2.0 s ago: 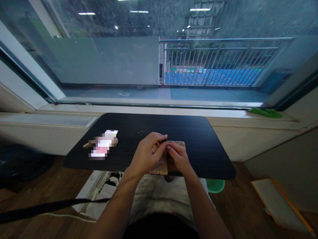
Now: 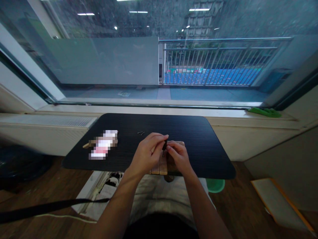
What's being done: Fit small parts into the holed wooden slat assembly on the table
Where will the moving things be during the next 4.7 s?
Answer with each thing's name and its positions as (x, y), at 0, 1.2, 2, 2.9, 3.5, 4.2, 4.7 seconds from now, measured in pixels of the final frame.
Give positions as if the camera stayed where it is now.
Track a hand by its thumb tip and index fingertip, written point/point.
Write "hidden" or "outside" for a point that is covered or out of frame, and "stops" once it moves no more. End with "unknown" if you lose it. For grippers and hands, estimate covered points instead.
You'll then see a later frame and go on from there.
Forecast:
right hand: (166, 146)/(163, 149) (164, 147)/(161, 146) stops

